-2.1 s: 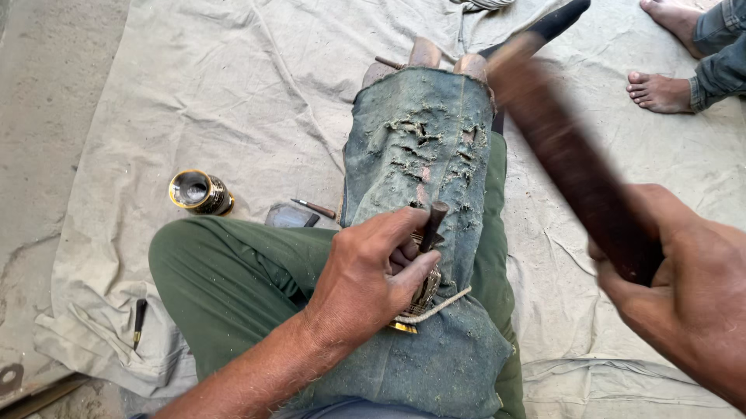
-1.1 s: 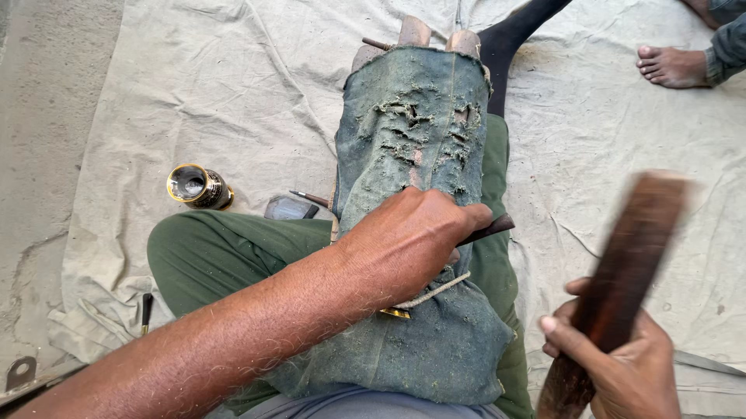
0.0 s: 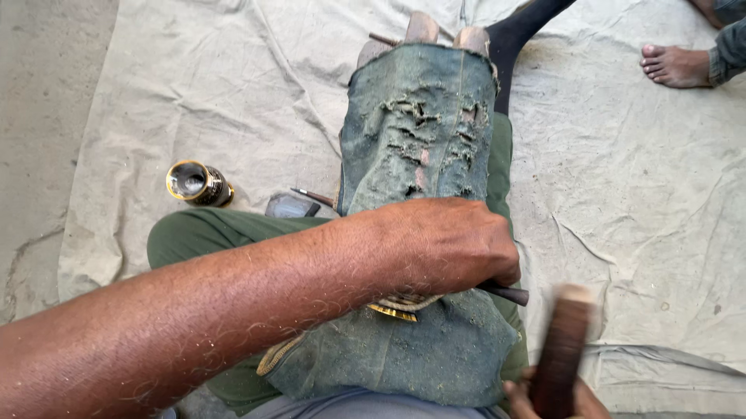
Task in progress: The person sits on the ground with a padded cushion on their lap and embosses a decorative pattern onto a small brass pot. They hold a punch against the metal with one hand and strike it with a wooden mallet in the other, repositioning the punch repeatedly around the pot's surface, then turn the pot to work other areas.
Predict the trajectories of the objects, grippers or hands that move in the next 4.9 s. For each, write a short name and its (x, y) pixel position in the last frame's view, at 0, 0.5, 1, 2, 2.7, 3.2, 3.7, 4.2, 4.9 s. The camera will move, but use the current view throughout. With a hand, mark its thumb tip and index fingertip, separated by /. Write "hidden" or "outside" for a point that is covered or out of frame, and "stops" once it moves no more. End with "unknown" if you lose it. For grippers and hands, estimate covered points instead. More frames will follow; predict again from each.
dark wooden mallet stick: (561, 355) (578, 322) (550, 262) (530, 198) (468, 256) (703, 304) (713, 197) (641, 311) outside
dark metal punch: (504, 292) (491, 268) (456, 238) (396, 240) (360, 236) (441, 219) (461, 229) (488, 272) (472, 278)
small black engraved brass pot: (400, 304) (400, 304) (400, 304) (400, 304) (408, 264) (366, 278) stops
left hand: (492, 274)/(492, 283) (466, 273)/(501, 262) (445, 266)/(464, 227) (414, 249)/(395, 228) (372, 263)/(364, 227) (438, 257)/(443, 205) (449, 265)/(460, 220) (455, 302)/(497, 265) (442, 300)/(480, 271)
right hand: (525, 384)/(540, 378) (536, 367)/(553, 350) (556, 325)/(570, 254) (574, 245)/(561, 168) (443, 309)/(458, 261) (614, 328)/(664, 261) (634, 292)/(635, 249) (625, 350)/(636, 335) (635, 353)/(658, 336)

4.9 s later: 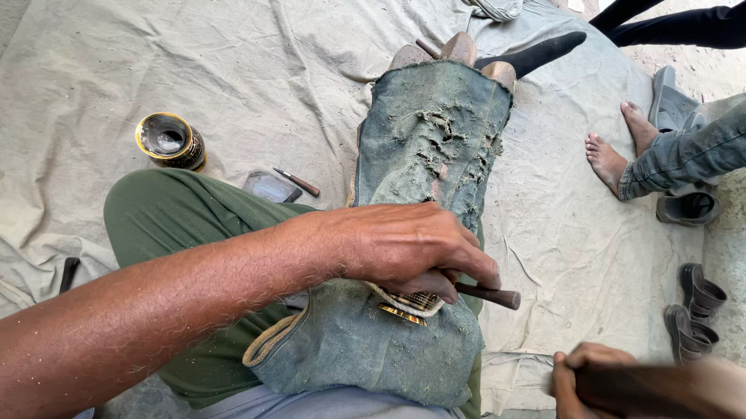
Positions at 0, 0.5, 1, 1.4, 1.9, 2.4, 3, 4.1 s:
dark wooden mallet stick: (653, 392) (558, 265) (521, 205) (484, 196) (673, 228) (577, 276) (554, 377) (611, 283)
dark metal punch: (484, 293) (467, 255) (428, 237) (402, 241) (460, 236) (484, 264) (494, 319) (470, 256)
left hand: (451, 311)/(492, 288) (451, 284)/(464, 246) (435, 270)/(429, 227) (425, 268)/(403, 250) (454, 273)/(457, 224) (461, 293)/(484, 259) (457, 320)/(499, 317) (455, 289)/(471, 245)
right hand: (561, 366)/(581, 353) (591, 292)/(604, 269) (604, 253)/(589, 216) (578, 208)/(557, 171) (580, 247)/(601, 236) (557, 336)/(567, 305) (512, 396)/(533, 397) (588, 333)/(609, 294)

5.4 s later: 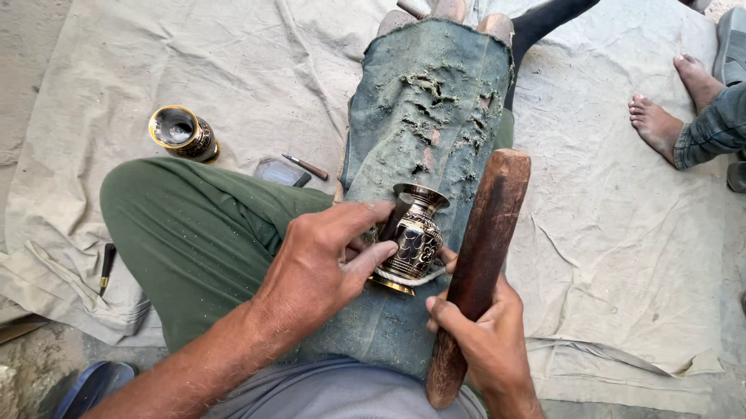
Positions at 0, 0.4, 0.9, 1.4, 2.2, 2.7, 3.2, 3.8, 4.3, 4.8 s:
dark wooden mallet stick: (479, 274) (530, 283) (576, 333) (535, 350) (644, 355) (620, 215) (567, 236) (622, 338) (538, 350) (587, 329)
dark metal punch: (394, 219) (389, 199) (501, 279) (495, 310) (489, 235) (428, 212) (464, 226) (500, 282) (485, 313) (503, 260)
small black engraved brass pot: (411, 241) (400, 261) stops
left hand: (390, 250)/(392, 207) (388, 235)/(394, 195) (491, 276)/(492, 276) (485, 296)/(484, 300) (468, 252)/(499, 234) (438, 248)/(429, 203) (451, 260)/(461, 219) (487, 268)/(483, 274) (474, 295)/(476, 303) (463, 278)/(516, 259)
right hand: (438, 301)/(450, 268) (470, 310)/(487, 280) (517, 347)/(537, 343) (507, 339)/(528, 337) (534, 345)/(557, 342) (614, 290)/(635, 252) (600, 285)/(603, 254) (516, 330)/(537, 328) (509, 337)/(532, 331) (516, 336)/(538, 329)

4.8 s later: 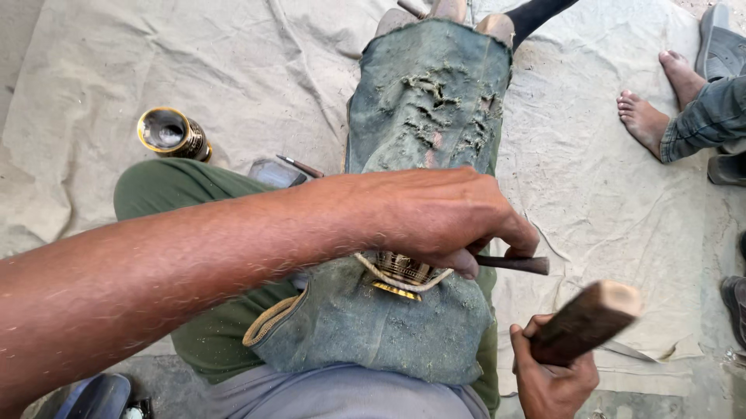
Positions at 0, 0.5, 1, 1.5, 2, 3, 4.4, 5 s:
dark wooden mallet stick: (583, 324) (551, 343) (550, 290) (662, 291) (528, 175) (579, 287) (555, 290) (650, 179)
dark metal punch: (508, 263) (494, 298) (496, 258) (443, 210) (434, 213) (493, 257) (496, 251) (471, 203)
left hand: (468, 281)/(521, 262) (463, 277)/(489, 286) (470, 268)/(506, 255) (449, 242)/(452, 199) (444, 241)/(433, 203) (466, 251)/(493, 248) (474, 257)/(510, 246) (456, 236)/(472, 192)
right hand: (514, 332)/(536, 324) (509, 322)/(536, 322) (527, 322)/(550, 303) (609, 281)/(616, 248) (581, 213)/(583, 176) (522, 324)/(541, 311) (523, 320)/(552, 300) (595, 261)/(615, 223)

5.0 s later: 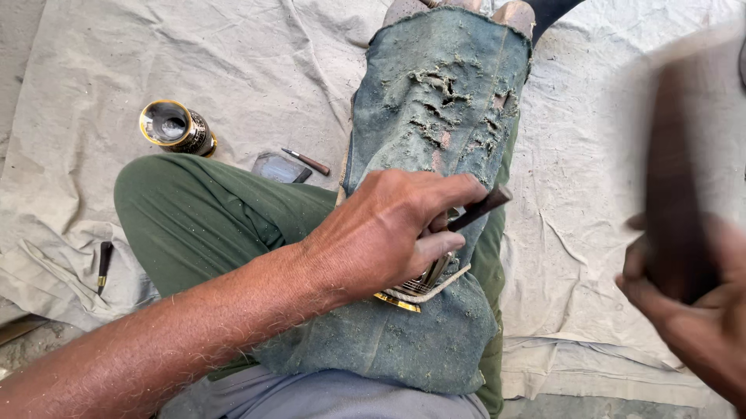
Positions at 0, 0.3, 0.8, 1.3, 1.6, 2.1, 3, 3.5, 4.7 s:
dark wooden mallet stick: (678, 186) (716, 250) (554, 144) (679, 276) (647, 313) (582, 311) (579, 162) (616, 273) (506, 255)
dark metal punch: (477, 211) (428, 201) (447, 209) (486, 225) (498, 246) (471, 180) (437, 204) (489, 227) (392, 237)
small black engraved brass pot: (420, 274) (420, 274) (420, 274) (420, 274) (420, 274) (420, 274) (420, 274) (420, 274) (416, 256)
left hand: (460, 245)/(479, 199) (446, 229)/(423, 202) (453, 245)/(444, 200) (471, 257)/(488, 215) (464, 275)/(492, 243) (465, 236)/(491, 176) (451, 234)/(436, 200) (474, 251)/(496, 213) (388, 263)/(390, 223)
right hand: (611, 272)/(636, 232) (633, 242)/(669, 206) (598, 211)/(598, 173) (598, 289)/(624, 250) (566, 312)/(592, 296) (500, 322)/(524, 317) (613, 230)/(620, 168) (597, 315)/(608, 281) (465, 309)/(470, 264)

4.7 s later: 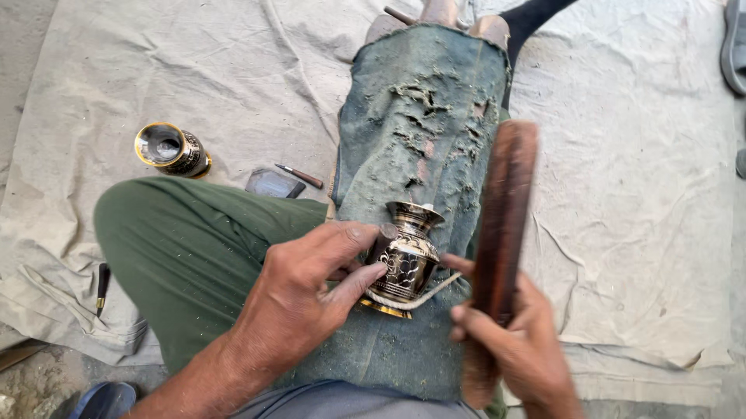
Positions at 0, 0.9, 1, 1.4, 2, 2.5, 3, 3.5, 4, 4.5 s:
dark wooden mallet stick: (499, 258) (589, 269) (645, 326) (589, 305) (606, 389) (596, 309) (647, 209) (574, 187) (704, 290) (609, 312)
dark metal punch: (381, 244) (453, 209) (472, 216) (504, 258) (507, 321) (495, 261) (463, 217) (411, 219) (495, 209) (508, 248)
left hand: (379, 270)/(378, 230) (434, 249)/(449, 203) (455, 252)/(476, 209) (466, 276)/(511, 249) (501, 305)/(486, 305) (469, 275)/(494, 261) (453, 250)/(460, 206) (426, 241)/(409, 209) (475, 248)/(493, 205) (467, 274)/(516, 238)
right hand: (461, 313)/(464, 269) (528, 328)/(555, 297) (544, 343)/(599, 283) (534, 351)/(557, 333) (546, 357)/(559, 369) (576, 341)/(609, 320) (638, 260)/(663, 237) (620, 215)/(643, 155) (617, 311)/(690, 228) (564, 360)/(612, 318)

